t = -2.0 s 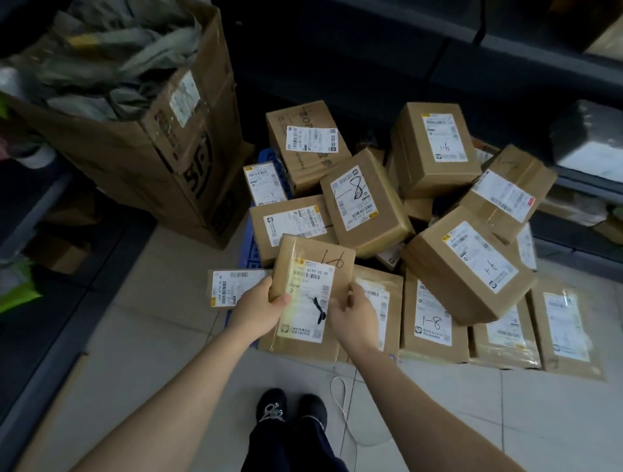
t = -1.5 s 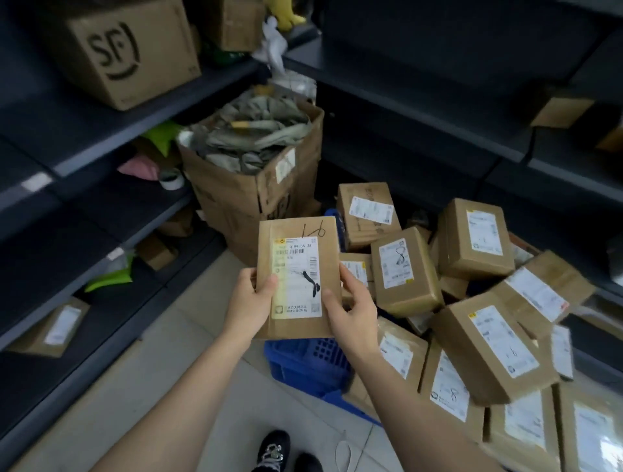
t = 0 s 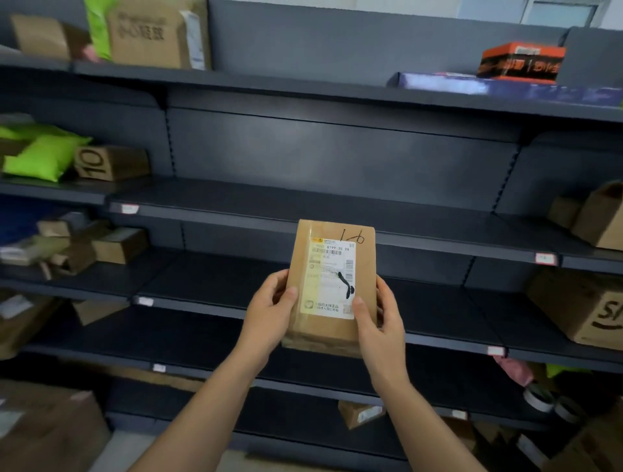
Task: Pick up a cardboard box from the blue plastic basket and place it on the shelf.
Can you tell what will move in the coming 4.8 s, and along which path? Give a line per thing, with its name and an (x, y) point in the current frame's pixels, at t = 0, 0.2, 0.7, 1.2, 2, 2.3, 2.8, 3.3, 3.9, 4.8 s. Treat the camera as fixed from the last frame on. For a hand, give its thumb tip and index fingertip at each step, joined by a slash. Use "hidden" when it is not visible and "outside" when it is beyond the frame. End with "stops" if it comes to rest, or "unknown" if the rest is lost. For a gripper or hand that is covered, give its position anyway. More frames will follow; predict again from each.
taped cardboard box marked 1-6: (331, 286) (287, 270) (225, 228) (167, 177) (159, 160) (167, 167) (161, 164) (154, 166) hidden hidden
left hand: (294, 282)/(297, 267) (256, 269)/(260, 253) (197, 225)/(202, 213) (147, 186)/(143, 175) (146, 152)/(148, 151) (153, 158)/(154, 158) (156, 153)/(155, 147) (213, 185)/(217, 178) (330, 285)/(331, 280) outside
right hand: (356, 295)/(373, 271) (314, 278)/(328, 256) (248, 238)/(263, 213) (181, 191)/(208, 162) (158, 159)/(191, 154) (172, 166)/(194, 159) (182, 159)/(206, 159) (246, 203)/(265, 192) (383, 346)/(411, 334) unknown

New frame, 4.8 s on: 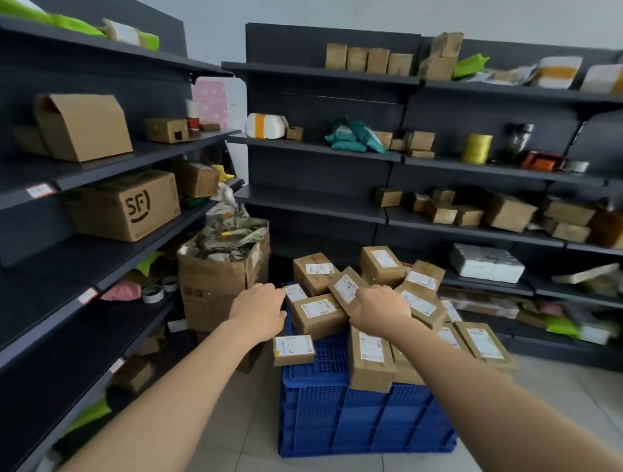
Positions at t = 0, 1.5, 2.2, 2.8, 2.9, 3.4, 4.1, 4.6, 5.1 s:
cardboard box with a large 8 on its label: (349, 289) (352, 288) (355, 282) (351, 257) (348, 252) (310, 235) (146, 290) outside outside
left hand: (287, 305)/(284, 289) (343, 302)/(340, 300) (345, 290)/(343, 290) (340, 269)/(331, 258) (336, 264)/(327, 254) (299, 253)/(283, 241) (134, 323)/(95, 316) outside outside
right hand: (349, 313)/(355, 301) (359, 289)/(366, 287) (363, 276)/(368, 282) (362, 263)/(369, 258) (360, 258)/(366, 252) (323, 244)/(324, 234) (173, 291)/(168, 272) (33, 371)/(32, 342) outside

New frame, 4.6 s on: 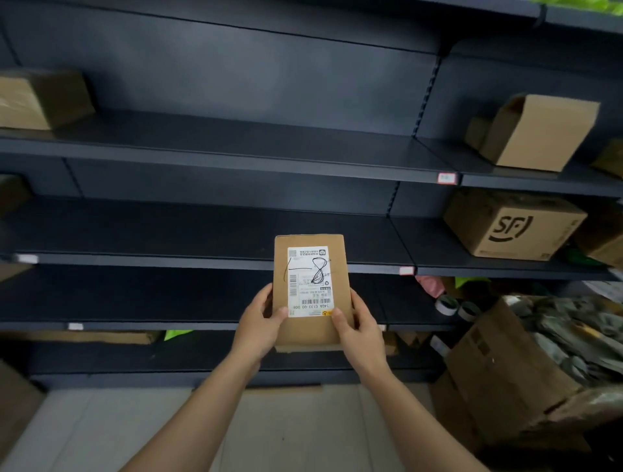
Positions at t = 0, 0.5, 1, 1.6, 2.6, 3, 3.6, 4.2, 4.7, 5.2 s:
cardboard box with a large 8 on its label: (311, 292) (260, 293) (180, 315) (102, 325) (111, 300) (122, 287) (123, 282) (120, 290) stops
left hand: (286, 304)/(274, 278) (234, 303)/(226, 284) (148, 319)/(138, 310) (60, 333)/(56, 323) (82, 306)/(81, 296) (93, 292)/(93, 285) (95, 287)/(95, 280) (105, 302)/(111, 291) (139, 310)/(153, 298) (199, 342)/(210, 331)
right hand: (332, 307)/(348, 286) (277, 295)/(285, 277) (193, 308)/(200, 292) (99, 318)/(115, 308) (110, 304)/(118, 297) (122, 292)/(126, 284) (120, 289)/(131, 285) (136, 308)/(152, 296) (160, 334)/(183, 321) (222, 404)/(256, 393)

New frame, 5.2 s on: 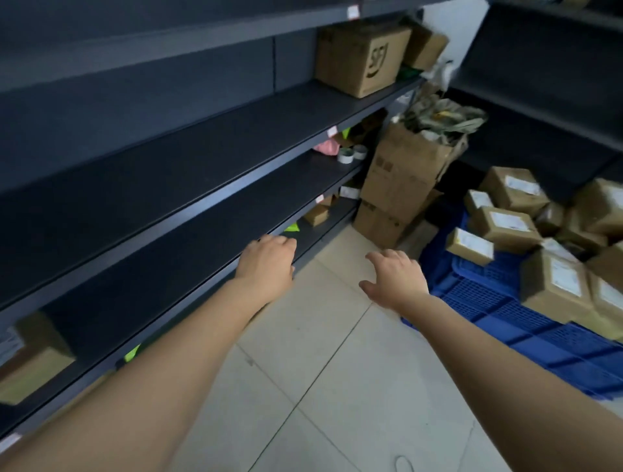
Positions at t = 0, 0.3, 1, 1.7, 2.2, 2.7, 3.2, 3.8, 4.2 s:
cardboard box with 1-8 written below its label: (555, 284) (555, 284) (555, 284) (555, 284) (555, 284) (556, 283) (566, 265) (532, 211) (464, 201)
left hand: (294, 261)/(291, 249) (409, 243)/(404, 227) (572, 217)/(575, 205) (600, 243)/(596, 236) (570, 268)/(563, 264) (558, 283)/(537, 266) (563, 269)/(549, 251) (545, 228)/(537, 203) (484, 230)/(463, 215)
right hand: (359, 278)/(367, 255) (474, 274)/(482, 252) outside outside (612, 293)/(615, 295) (582, 298)/(585, 307) (598, 283)/(599, 289) (575, 231)/(566, 221) (516, 220)/(505, 205)

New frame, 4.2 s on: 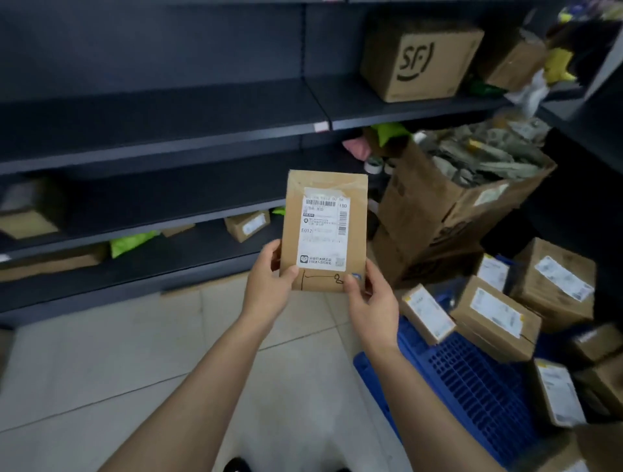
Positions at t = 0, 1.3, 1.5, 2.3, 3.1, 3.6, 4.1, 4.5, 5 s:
cardboard box with 1-8 written below its label: (324, 231) (55, 214) (52, 215) (73, 205) (94, 198) (87, 196) (90, 201) stops
left hand: (296, 266)/(285, 239) (26, 235)/(14, 229) (21, 232)/(12, 233) (45, 217)/(42, 210) (68, 208)/(62, 204) (68, 219)/(64, 212) (55, 233)/(54, 225) (77, 221)/(80, 211) (208, 212)/(210, 201)
right hand: (347, 275)/(354, 253) (76, 217)/(78, 214) (67, 213)/(72, 214) (81, 207)/(83, 208) (100, 198)/(104, 195) (98, 206)/(106, 195) (100, 216)/(112, 205) (131, 210)/(144, 194) (267, 238)/(286, 224)

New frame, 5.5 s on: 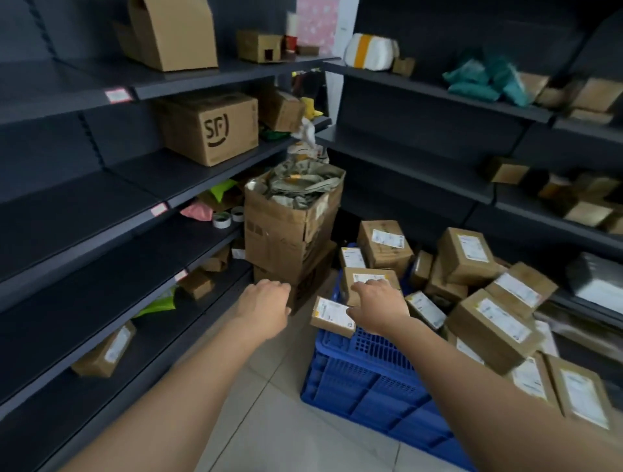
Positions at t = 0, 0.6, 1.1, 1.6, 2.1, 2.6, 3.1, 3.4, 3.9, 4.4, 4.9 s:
cardboard box marked 1-7 above its label: (371, 282) (371, 282) (371, 282) (383, 289) (393, 275) (380, 236) (300, 202) (192, 195) outside outside outside
left hand: (291, 301)/(288, 288) (361, 273)/(359, 269) (366, 279)/(365, 269) (369, 283)/(367, 279) (375, 271)/(372, 266) (354, 243)/(355, 238) (277, 223)/(269, 212) (162, 224)/(150, 210) outside outside unknown
right hand: (346, 305)/(353, 287) (398, 290)/(406, 285) (384, 299)/(392, 305) (386, 298)/(384, 308) (400, 284)/(404, 287) (392, 245)/(400, 236) (320, 214)/(327, 202) (223, 206)/(228, 183) outside outside outside

